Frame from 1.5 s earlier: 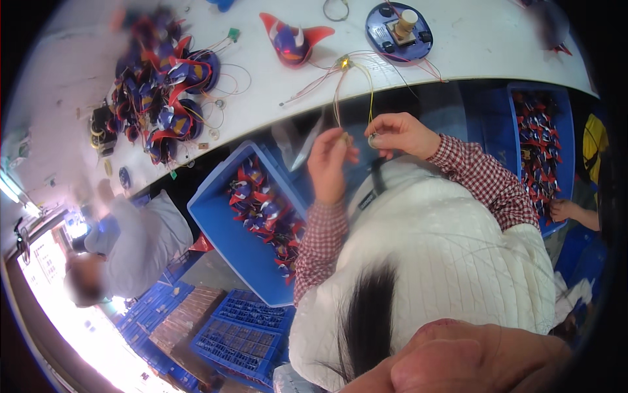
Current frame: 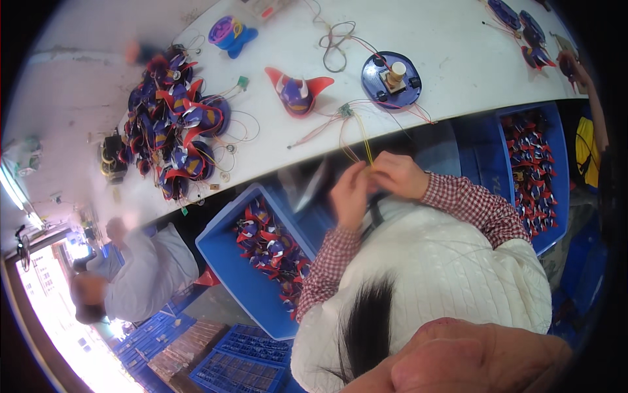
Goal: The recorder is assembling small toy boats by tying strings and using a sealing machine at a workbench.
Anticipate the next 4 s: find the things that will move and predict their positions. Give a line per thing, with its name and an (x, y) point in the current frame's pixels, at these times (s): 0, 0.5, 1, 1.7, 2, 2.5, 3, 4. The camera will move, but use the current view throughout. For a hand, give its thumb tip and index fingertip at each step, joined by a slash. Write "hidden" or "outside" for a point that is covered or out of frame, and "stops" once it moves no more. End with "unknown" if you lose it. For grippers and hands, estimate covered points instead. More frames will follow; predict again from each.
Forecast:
purple toy shell with red fins: (297, 94) (297, 94) (297, 94) (297, 94) (297, 94) (295, 95) (296, 93) (367, 66)
test plug block with white knob: (394, 76) (394, 76) (394, 76) (393, 78) (415, 28) (414, 37) stops
small circuit board with wires: (345, 111) (344, 113) (341, 121) (337, 131) (337, 131) (337, 131) (344, 128) (380, 124)
left hand: (362, 176)/(363, 166) (363, 175)/(364, 167) (371, 129)/(356, 105) (405, 105)/(365, 63) (407, 109)/(365, 67) (310, 107)/(263, 88) (311, 107)/(285, 86) (380, 88)/(356, 59)
right hand: (377, 177)/(374, 173) (375, 179)/(373, 175) (387, 168)/(384, 152) (384, 83)/(382, 74) (405, 32)/(404, 19) (395, 63)/(395, 42) (350, 134)/(348, 123) (395, 64)/(388, 53)

